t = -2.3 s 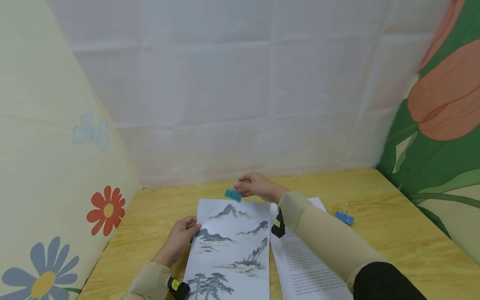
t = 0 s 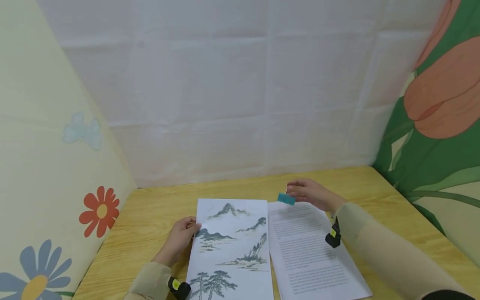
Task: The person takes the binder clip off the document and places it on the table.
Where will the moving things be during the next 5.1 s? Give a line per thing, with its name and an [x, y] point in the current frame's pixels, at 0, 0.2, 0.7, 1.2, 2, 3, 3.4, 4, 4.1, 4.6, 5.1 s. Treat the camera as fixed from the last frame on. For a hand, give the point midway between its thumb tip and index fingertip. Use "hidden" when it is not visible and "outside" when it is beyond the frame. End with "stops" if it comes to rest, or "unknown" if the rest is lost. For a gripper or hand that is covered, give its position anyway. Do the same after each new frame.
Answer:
teal binder clip: [286, 199] [291, 200] [307, 205] [322, 211] [337, 219] [338, 227] stops
document with mountain landscape cover: [231, 248] [231, 248] [231, 248] [231, 248] [230, 248] [228, 249] [226, 255] stops
left hand: [192, 223] [192, 223] [192, 222] [192, 222] [192, 222] [190, 226] [186, 232] [185, 234] [185, 233] [183, 229] [182, 227]
right hand: [280, 186] [285, 188] [301, 192] [315, 198] [330, 206] [330, 213] [330, 213] [331, 212] [331, 211] [329, 212] [329, 205]

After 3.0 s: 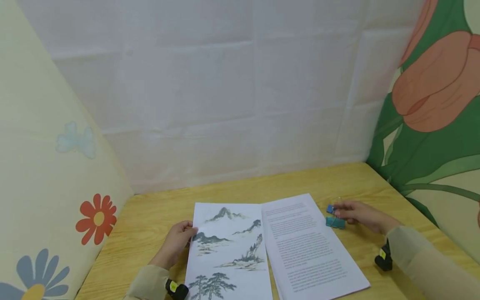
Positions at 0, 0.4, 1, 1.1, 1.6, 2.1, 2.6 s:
document with mountain landscape cover: [228, 250] [226, 256] stops
left hand: [188, 229] [185, 235] [184, 238] [184, 236] [182, 233] [181, 231] unknown

